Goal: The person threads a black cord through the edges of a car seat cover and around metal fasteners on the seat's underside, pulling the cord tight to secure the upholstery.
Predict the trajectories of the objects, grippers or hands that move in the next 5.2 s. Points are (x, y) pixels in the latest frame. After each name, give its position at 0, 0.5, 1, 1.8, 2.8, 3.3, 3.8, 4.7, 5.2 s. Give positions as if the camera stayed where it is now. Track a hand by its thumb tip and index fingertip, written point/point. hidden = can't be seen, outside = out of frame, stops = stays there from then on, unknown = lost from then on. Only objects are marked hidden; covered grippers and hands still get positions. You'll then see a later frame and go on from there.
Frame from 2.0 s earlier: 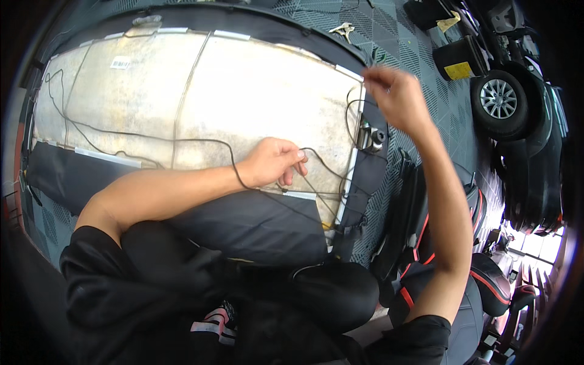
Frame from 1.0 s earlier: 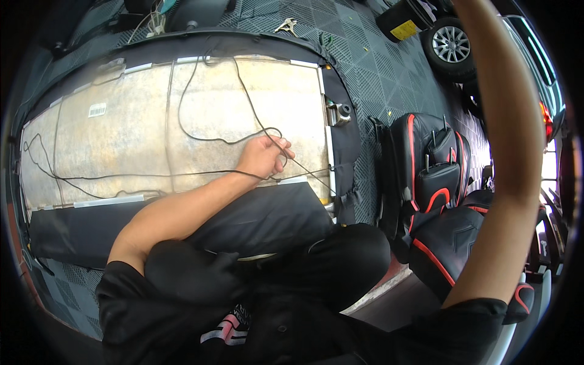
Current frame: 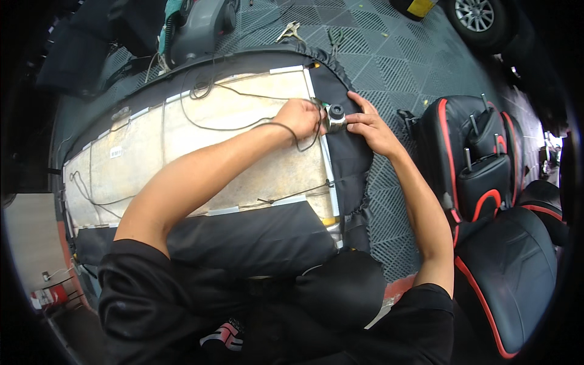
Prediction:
long black cord: (228, 129) (244, 112) (246, 103) (249, 113) (247, 139) (250, 119) (252, 140) (269, 127) (276, 118)
left hand: (323, 113)/(322, 124) (312, 102)/(308, 113) (314, 101)/(313, 106) (311, 101)/(315, 105) (315, 98)/(311, 102) (316, 90)/(310, 91) (165, 217)/(160, 217) outside unknown
right hand: (349, 128)/(341, 119) (330, 138)/(332, 121) (338, 119)/(331, 113) (329, 118)/(324, 115) (329, 119)/(338, 121) (330, 117)/(334, 119) (352, 92)/(344, 91) (477, 59)/(475, 64) (459, 40)/(458, 44)

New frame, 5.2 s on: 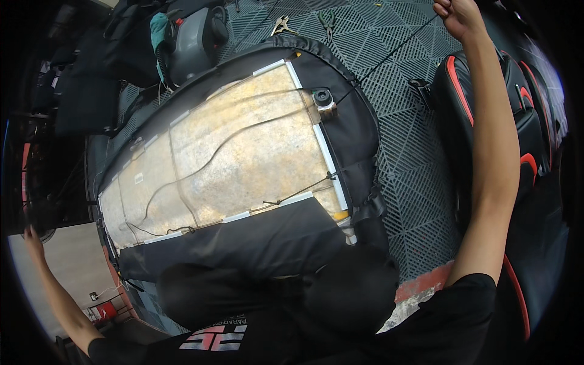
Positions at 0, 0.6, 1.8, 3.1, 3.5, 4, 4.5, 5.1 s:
long black cord: (265, 121) (253, 151) (358, 171) (373, 150) (371, 151) (337, 165) (285, 116) (276, 135)
left hand: (37, 227)/(35, 227) (161, 328)/(162, 329) (108, 301)/(102, 300) (337, 52)/(335, 55) (304, 81)/(301, 82) (330, 131)/(323, 143) (228, 55)/(237, 62) (223, 75)/(227, 79)
right hand: outside outside (460, 1)/(459, 7) (473, 37)/(463, 41) (473, 22)/(461, 25) (490, 16)/(477, 9) (352, 68)/(348, 65) (291, 48)/(299, 39)

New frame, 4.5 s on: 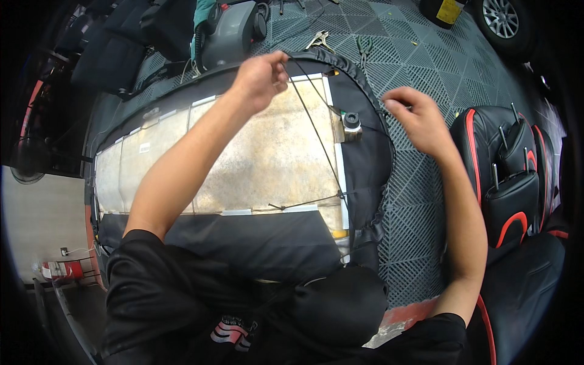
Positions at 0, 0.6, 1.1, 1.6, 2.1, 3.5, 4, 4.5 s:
long black cord: (315, 128) (296, 143) (298, 140) (298, 139) (298, 140) (327, 78) (303, 87) (268, 76)
left hand: (280, 52)/(286, 61) (264, 69)/(266, 74) (268, 73)/(271, 79) (268, 74)/(271, 79) (267, 76)/(270, 80) (328, 56)/(334, 60) (296, 68)/(308, 74) (266, 64)/(256, 75)
right hand: (391, 104)/(387, 100) (335, 66)/(344, 59) (343, 56)/(347, 62) (342, 57)/(344, 60) (348, 54)/(349, 57) (310, 14)/(326, 29) (286, 51)/(302, 78) (234, 26)/(263, 33)

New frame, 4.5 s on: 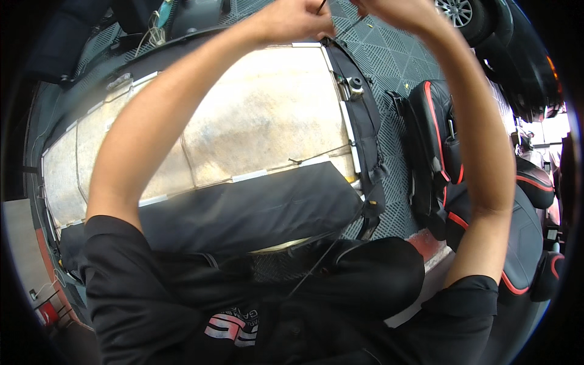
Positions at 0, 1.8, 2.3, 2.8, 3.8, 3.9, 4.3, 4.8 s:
long black cord: (339, 36) outside (183, 94) (145, 138) (202, 173) (188, 182) outside (117, 330)

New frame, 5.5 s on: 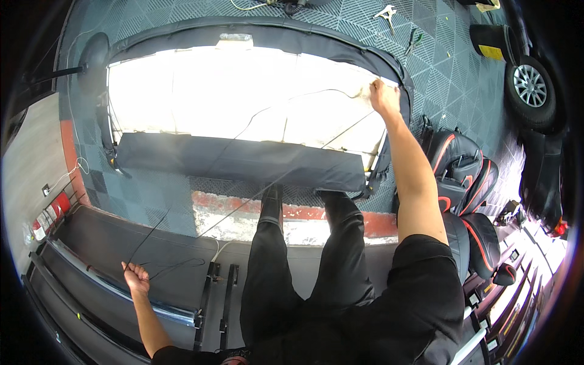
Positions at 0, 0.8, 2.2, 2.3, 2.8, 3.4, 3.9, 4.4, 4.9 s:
long black cord: (269, 184) (273, 197) (334, 136) (330, 138) (312, 143) (316, 147) (312, 153) (315, 148) (318, 144)
left hand: (121, 263)/(131, 273) (130, 248)/(136, 259) (336, 164)/(340, 163) (343, 163)/(348, 162) (355, 175)/(361, 172) (350, 181)/(347, 181) (340, 179)/(340, 178) (317, 183)/(317, 182) (327, 179)/(326, 179)
right hand: (368, 88)/(371, 85) (346, 150)/(356, 143) (352, 152)/(358, 154) (348, 159)/(356, 161) (343, 175)/(354, 176) (346, 172)/(357, 173) (338, 177)/(349, 178) (325, 179)/(337, 177) (324, 180)/(336, 178)

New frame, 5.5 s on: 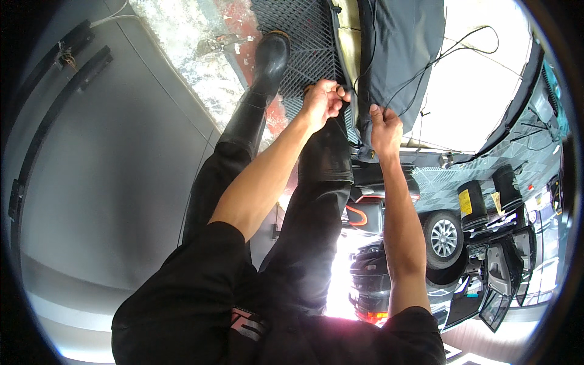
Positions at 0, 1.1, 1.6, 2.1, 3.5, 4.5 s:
long black cord: (411, 80) (112, 10) hidden hidden (486, 57) (312, 40)
right hand: (373, 104)/(374, 114) (397, 112)/(379, 122) (384, 106)/(375, 106) (375, 101)/(367, 104) (366, 98)/(361, 102) (363, 112)/(358, 116)

